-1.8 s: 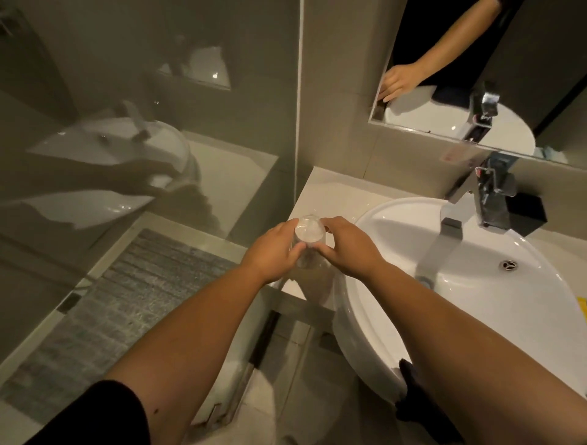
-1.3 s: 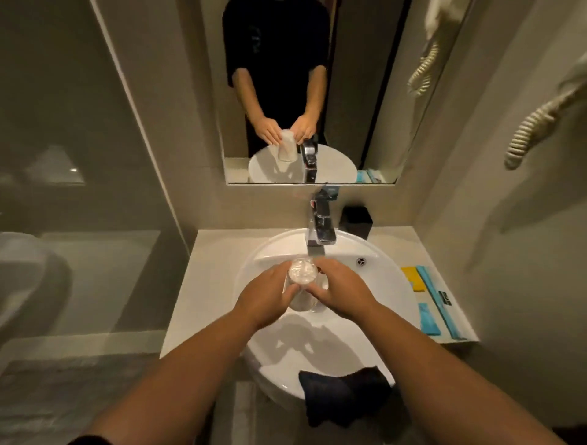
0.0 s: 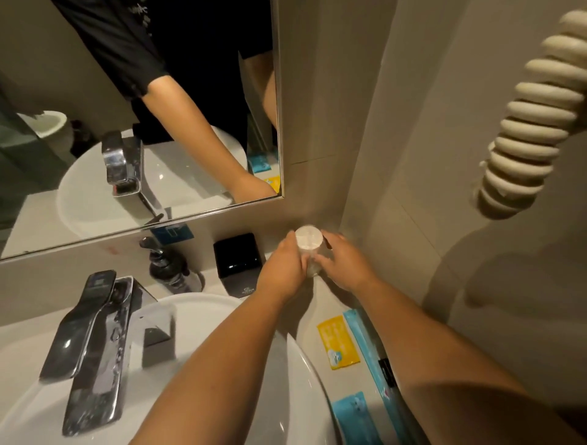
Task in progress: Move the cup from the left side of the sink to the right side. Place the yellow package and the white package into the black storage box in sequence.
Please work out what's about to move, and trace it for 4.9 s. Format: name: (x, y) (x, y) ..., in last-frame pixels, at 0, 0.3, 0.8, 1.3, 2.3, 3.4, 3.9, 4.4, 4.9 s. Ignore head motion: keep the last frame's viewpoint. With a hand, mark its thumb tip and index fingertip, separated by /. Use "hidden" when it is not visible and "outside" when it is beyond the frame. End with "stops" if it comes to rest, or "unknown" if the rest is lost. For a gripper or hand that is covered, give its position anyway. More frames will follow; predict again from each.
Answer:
small yellow packet: (338, 342) (338, 342) (324, 343) (350, 442) (233, 248) (232, 261) stops
small blue packet: (356, 419) (356, 419) (356, 419) (350, 403) hidden (237, 248) stops
long white package with black label: (387, 372) (387, 372) (387, 372) (387, 372) (387, 372) (387, 372) (387, 372) (383, 367) (291, 252)
left hand: (309, 255)/(303, 242) (302, 303)/(298, 281) (277, 326)/(268, 316) (277, 327)/(264, 320) (279, 323)/(265, 320) (281, 323)/(264, 318) (279, 321)/(261, 323) stops
right hand: (312, 256)/(317, 230) (337, 275)/(342, 258) (338, 336)/(339, 329) (348, 418)/(359, 425) (235, 240)/(242, 244) (242, 236)/(250, 237) (366, 331)/(365, 338) (375, 382)/(392, 365) (297, 243)/(291, 250)

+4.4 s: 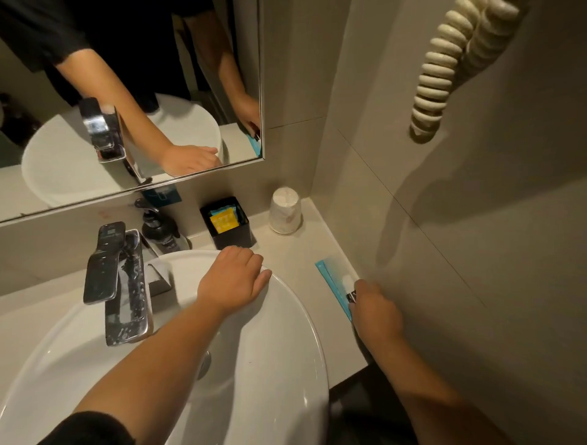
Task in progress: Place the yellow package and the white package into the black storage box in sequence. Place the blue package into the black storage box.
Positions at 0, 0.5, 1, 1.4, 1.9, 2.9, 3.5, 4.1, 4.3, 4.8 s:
long white package with black label: (352, 295) (275, 196) (213, 202) (217, 209) (218, 209) (218, 209) hidden hidden hidden hidden
long blue package: (337, 292) (337, 292) (338, 291) (339, 291) (340, 290) (230, 169) (215, 199) stops
left hand: (268, 267)/(251, 271) (267, 266)/(252, 271) (268, 269)/(251, 268) (268, 270)/(252, 269) (267, 266)/(249, 271) (267, 267)/(250, 271) (268, 268)/(251, 268) (242, 268)/(227, 255) (235, 305)/(221, 287) outside/(186, 438)
right hand: (347, 307)/(359, 293) (282, 192)/(278, 197) (219, 197)/(218, 205) (222, 206)/(226, 203) (345, 274)/(345, 278) (243, 175)/(244, 180) (226, 206)/(228, 212) (256, 232)/(261, 214) (254, 284)/(256, 254) outside/(240, 387)

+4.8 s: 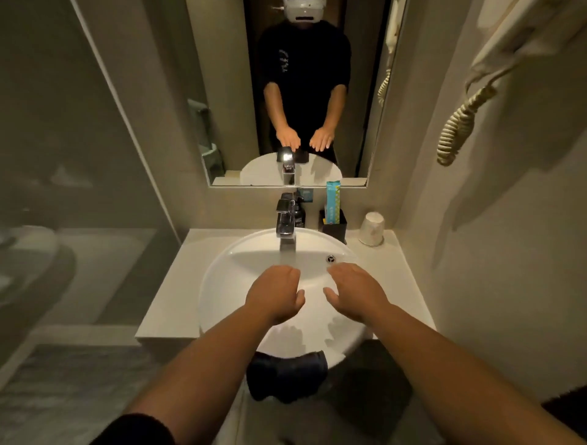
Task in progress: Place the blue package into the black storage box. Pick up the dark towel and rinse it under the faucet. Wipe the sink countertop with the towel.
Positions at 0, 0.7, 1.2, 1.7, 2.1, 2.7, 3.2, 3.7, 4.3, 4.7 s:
dark navy towel: (286, 375) (291, 382) (291, 368) (222, 321) (181, 267) (201, 237) (174, 282) (151, 355) (194, 216) (220, 238)
left hand: (303, 288)/(296, 279) (287, 398)/(276, 370) (271, 372)/(273, 369) (221, 312)/(230, 309) (181, 263)/(183, 266) (194, 241)/(200, 234) (177, 290)/(183, 274) (147, 345)/(160, 340) (190, 225)/(194, 223) (223, 245)/(231, 236)
right hand: (322, 288)/(326, 268) (297, 393)/(295, 367) (306, 363)/(300, 351) (211, 289)/(209, 274) (190, 244)/(192, 238) (254, 268)/(255, 250) (256, 269)/(255, 249) (250, 271)/(251, 243) (254, 277)/(257, 250) (255, 275)/(256, 247)

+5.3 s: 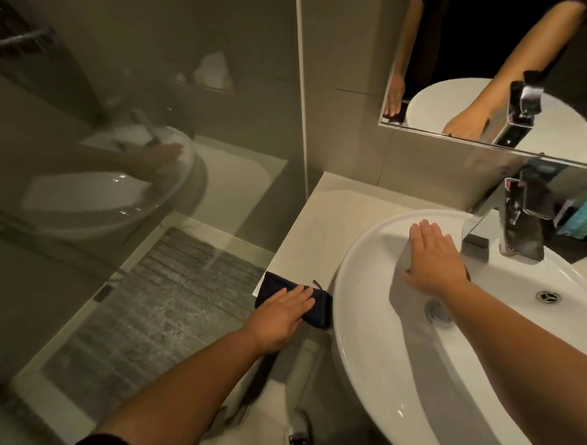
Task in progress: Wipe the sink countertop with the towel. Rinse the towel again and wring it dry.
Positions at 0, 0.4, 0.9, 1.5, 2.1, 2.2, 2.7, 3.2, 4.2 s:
dark navy towel: (295, 300) (291, 359) (319, 198) (369, 206) (298, 314) (302, 334) (364, 435) outside outside
left hand: (301, 312)/(315, 291) (281, 339)/(295, 333) (315, 193)/(324, 190) (386, 229)/(397, 219) (308, 331)/(321, 304) (306, 356)/(319, 334) (357, 431)/(371, 422) outside/(428, 375) outside
right hand: (404, 269)/(418, 224) (408, 272)/(418, 225) (406, 267)/(418, 224) (406, 276)/(416, 234) (404, 279)/(416, 243) (405, 298)/(416, 265) (417, 405)/(394, 425) outside/(487, 427) outside

